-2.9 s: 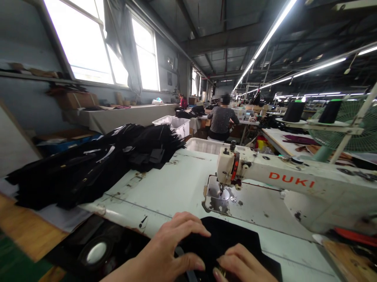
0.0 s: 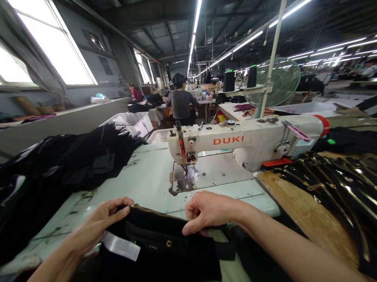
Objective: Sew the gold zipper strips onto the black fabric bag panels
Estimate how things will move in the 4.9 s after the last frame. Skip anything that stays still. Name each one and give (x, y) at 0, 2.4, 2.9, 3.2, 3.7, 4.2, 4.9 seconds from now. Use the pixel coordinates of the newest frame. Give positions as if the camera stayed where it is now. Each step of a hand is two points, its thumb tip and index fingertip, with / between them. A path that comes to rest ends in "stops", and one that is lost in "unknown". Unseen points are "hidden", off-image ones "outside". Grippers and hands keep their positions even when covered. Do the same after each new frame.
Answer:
black fabric panel with leather trim and gold ring: hidden hidden hidden hidden (154, 212) (157, 210) (164, 194)
gold zipper strip on black tape: hidden hidden hidden (354, 181) (200, 190) (191, 194) (191, 192)
left hand: (134, 207)/(133, 210) (35, 194)/(36, 201) unknown

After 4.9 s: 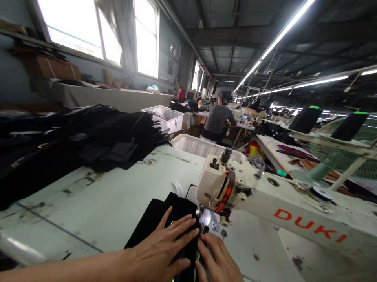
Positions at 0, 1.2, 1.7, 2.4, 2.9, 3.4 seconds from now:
black fabric panel with leather trim and gold ring: (165, 239) (169, 234) (171, 234) (171, 232) (165, 250) (169, 239)
gold zipper strip on black tape: (199, 255) (199, 251) (200, 250) (201, 246) (200, 267) (226, 281)
left hand: (187, 264)/(203, 232) (188, 265)/(206, 227) (190, 256)/(206, 223) (187, 250)/(205, 219) outside/(202, 243) (166, 241)/(161, 265)
right hand: (200, 258)/(197, 242) (202, 247)/(201, 229) (202, 241)/(202, 222) (204, 242)/(202, 221) (211, 263)/(203, 238) outside

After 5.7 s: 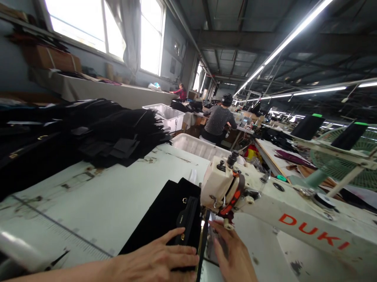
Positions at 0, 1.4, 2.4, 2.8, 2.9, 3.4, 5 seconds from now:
black fabric panel with leather trim and gold ring: (168, 227) (170, 240) (168, 223) (175, 211) (176, 206) (181, 195) hidden
gold zipper strip on black tape: (201, 243) (198, 265) (200, 241) (199, 234) (199, 229) (201, 224) hidden
left hand: outside outside outside/(203, 281) outside/(209, 249) outside/(210, 240) outside/(207, 236) (132, 136)/(131, 129)
right hand: (215, 241)/(208, 225) (213, 221)/(209, 222) (212, 241)/(203, 226) (213, 244)/(201, 228) (213, 243)/(202, 226) (213, 248)/(201, 240) unknown

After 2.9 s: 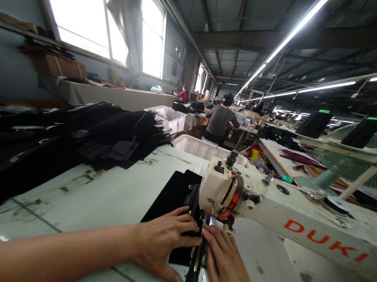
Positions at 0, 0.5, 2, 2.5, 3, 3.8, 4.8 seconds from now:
black fabric panel with leather trim and gold ring: (174, 210) (179, 199) hidden hidden (242, 276) (236, 266) (236, 261)
gold zipper strip on black tape: (199, 235) (201, 229) hidden hidden (193, 271) (195, 265) (196, 258)
plain black notched fabric panel: hidden hidden (119, 135) (121, 143) (134, 175) (161, 242) (161, 237)
left hand: outside/(209, 247) outside/(206, 243) (130, 139)/(130, 131) (124, 146)/(123, 153) unknown
right hand: (214, 250)/(202, 232) (214, 255)/(201, 246) unknown

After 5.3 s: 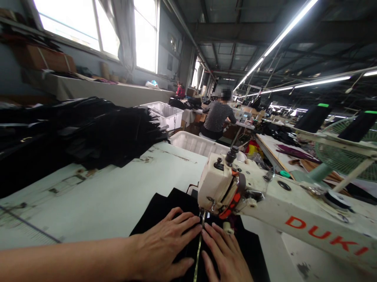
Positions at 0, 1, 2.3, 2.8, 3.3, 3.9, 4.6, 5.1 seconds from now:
black fabric panel with leather trim and gold ring: (237, 247) (239, 272) outside outside outside outside outside outside
gold zipper strip on black tape: (199, 251) (198, 269) (198, 279) (198, 278) outside (198, 274) (197, 278) (197, 272)
plain black notched fabric panel: (166, 230) (152, 262) (143, 278) (144, 274) (148, 275) (147, 269) stops
left hand: (187, 263)/(207, 231) (194, 256)/(205, 227) outside outside outside outside outside outside
right hand: (206, 249)/(202, 231) (207, 249)/(201, 228) outside outside outside outside outside outside

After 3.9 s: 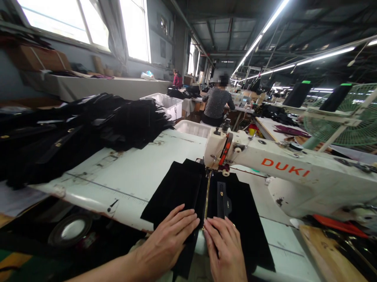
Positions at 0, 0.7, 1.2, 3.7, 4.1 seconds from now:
black fabric panel with leather trim and gold ring: (239, 218) (237, 218) (235, 216) hidden (233, 183)
gold zipper strip on black tape: (207, 200) (206, 201) (206, 199) (207, 175) (208, 172)
plain black notched fabric panel: (175, 197) (175, 198) (175, 197) (183, 172) (185, 166)
left hand: (181, 234)/(204, 223) (188, 238)/(203, 228) (186, 234)/(204, 227) (191, 193)/(207, 195) (192, 187)/(208, 187)
right hand: (208, 233)/(204, 222) (207, 230)/(203, 213) (205, 231)/(200, 219) unknown

